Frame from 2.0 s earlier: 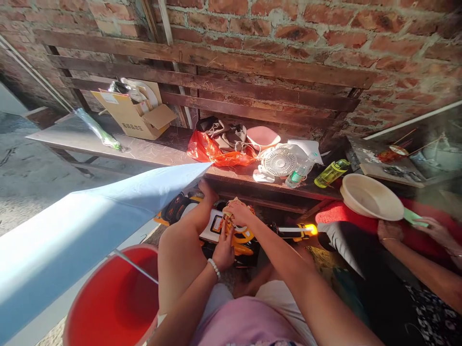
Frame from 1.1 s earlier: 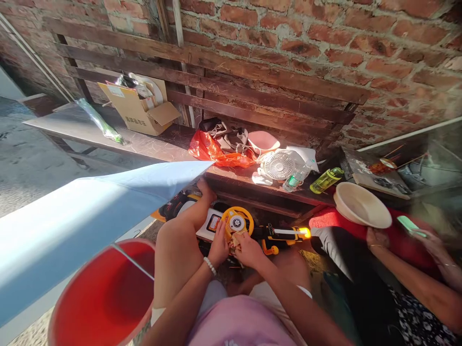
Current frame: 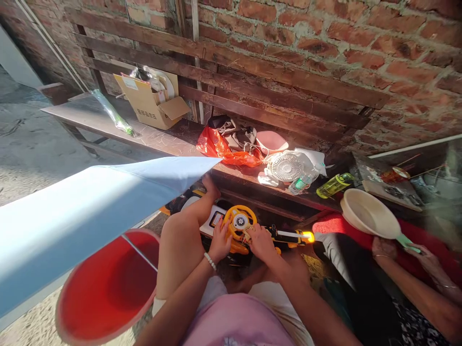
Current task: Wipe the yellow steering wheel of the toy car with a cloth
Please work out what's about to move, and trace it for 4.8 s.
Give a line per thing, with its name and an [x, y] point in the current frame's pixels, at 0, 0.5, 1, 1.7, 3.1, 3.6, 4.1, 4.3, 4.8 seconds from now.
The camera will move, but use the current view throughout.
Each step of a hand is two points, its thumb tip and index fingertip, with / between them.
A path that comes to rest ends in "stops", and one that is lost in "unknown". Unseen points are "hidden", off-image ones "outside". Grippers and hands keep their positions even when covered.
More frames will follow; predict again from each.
yellow patterned cloth: [248, 235] [237, 207] [241, 207] [238, 206] [241, 207] [252, 231] [233, 212] [235, 220] [248, 239]
left hand: [232, 234]/[230, 221] [232, 241]/[235, 225] [234, 242]/[235, 225] [234, 242]/[235, 224] [233, 241]/[235, 225] [234, 240]/[234, 223] [217, 221]/[221, 217] [216, 221]/[224, 218] [230, 233]/[231, 220]
right hand: [252, 239]/[248, 232] [240, 208]/[236, 205] [241, 209]/[244, 205] [239, 208]/[239, 204] [243, 210]/[240, 206] [252, 237]/[254, 230] [232, 221]/[230, 209] [226, 230]/[222, 222] [252, 254]/[244, 239]

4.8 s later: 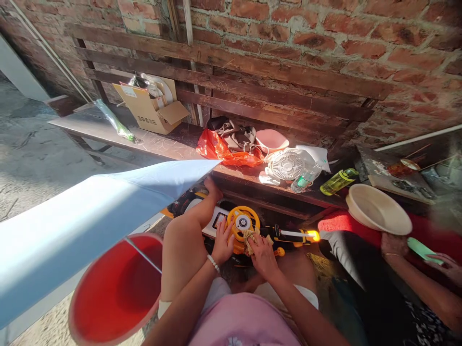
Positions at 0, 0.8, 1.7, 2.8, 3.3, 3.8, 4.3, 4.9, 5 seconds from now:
yellow patterned cloth: [251, 240] [244, 207] [242, 218] [236, 217] [243, 214] [237, 240] [245, 237] [236, 214] [244, 213]
left hand: [233, 235]/[233, 222] [234, 246]/[236, 227] [229, 247]/[234, 227] [231, 235]/[228, 219] [234, 235]/[229, 220] [230, 228]/[228, 220] [222, 224]/[227, 222] [232, 244]/[235, 225] [232, 244]/[236, 225]
right hand: [255, 254]/[247, 240] [242, 215]/[242, 208] [245, 228]/[240, 216] [235, 227]/[229, 219] [245, 217]/[245, 212] [240, 243]/[235, 235] [244, 244]/[237, 239] [240, 217]/[238, 209] [244, 218]/[243, 210]

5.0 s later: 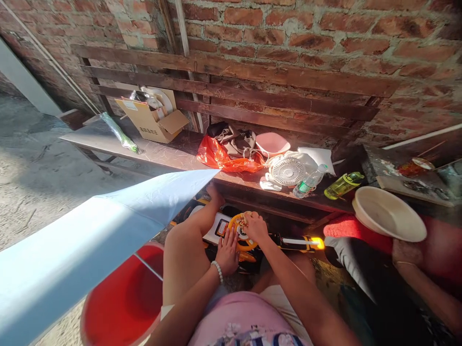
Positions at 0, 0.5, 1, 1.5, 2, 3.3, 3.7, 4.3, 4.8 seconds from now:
yellow patterned cloth: [245, 220] [246, 245] [241, 229] [235, 232] [246, 215] [282, 248] [289, 240] [283, 239] [301, 240]
left hand: [235, 253]/[238, 233] [232, 257]/[237, 233] [233, 245]/[229, 225] [232, 244]/[227, 223] [236, 252]/[239, 233] stops
right hand: [245, 226]/[245, 218] [247, 255]/[247, 246] [246, 236]/[241, 226] [237, 244]/[233, 241] [250, 223]/[247, 213] [286, 254]/[281, 238] [292, 253]/[283, 236] [289, 254]/[281, 237] [305, 249]/[298, 234]

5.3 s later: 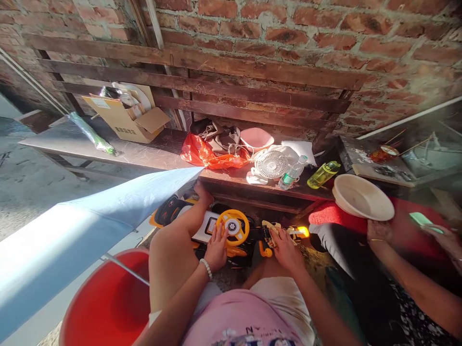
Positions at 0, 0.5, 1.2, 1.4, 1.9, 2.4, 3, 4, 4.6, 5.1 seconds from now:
yellow patterned cloth: [274, 232] [287, 228] [244, 223] [244, 234] [226, 209] [236, 235] [245, 222] [227, 217] [240, 232] [233, 239]
left hand: [223, 250]/[227, 229] [224, 251]/[228, 228] [224, 251]/[228, 228] [225, 251]/[228, 227] [216, 231]/[221, 225] [210, 230]/[220, 226] [220, 242]/[219, 224] [220, 244]/[220, 225] [220, 242]/[220, 223] [221, 246]/[223, 226]
right hand: [279, 245]/[268, 230] [289, 230]/[283, 217] [244, 229]/[244, 218] [242, 252]/[240, 237] [228, 225]/[223, 215] [239, 252]/[233, 252] [245, 231]/[244, 218] [231, 216]/[226, 213] [237, 247]/[235, 237] [240, 248]/[232, 234]

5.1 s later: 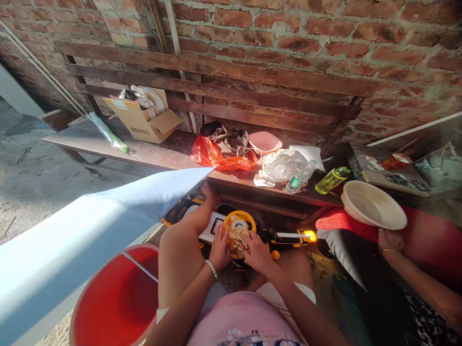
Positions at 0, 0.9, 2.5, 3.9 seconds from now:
yellow patterned cloth: [239, 239] [244, 259] [240, 241] [258, 250]
left hand: [226, 246]/[229, 227] [230, 241]/[232, 225] [232, 234]/[236, 233] [219, 224]/[218, 218]
right hand: [246, 249]/[238, 235] [242, 254]/[240, 248] [255, 232]/[251, 226] [268, 239]/[261, 238]

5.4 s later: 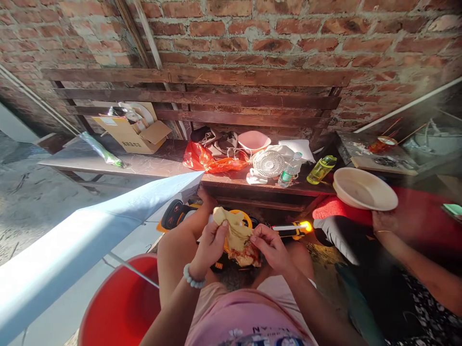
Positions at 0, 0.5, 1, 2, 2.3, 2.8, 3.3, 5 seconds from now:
yellow patterned cloth: [238, 237] [249, 251] [242, 242] [225, 234] [233, 233] [242, 252] [239, 246] [243, 210]
right hand: [250, 239]/[253, 245] [252, 238]/[244, 241] [263, 229]/[263, 242] [252, 229]/[250, 217] [272, 211]/[266, 195] [283, 249]/[274, 236] [300, 223]/[291, 211] [265, 192]/[269, 196]

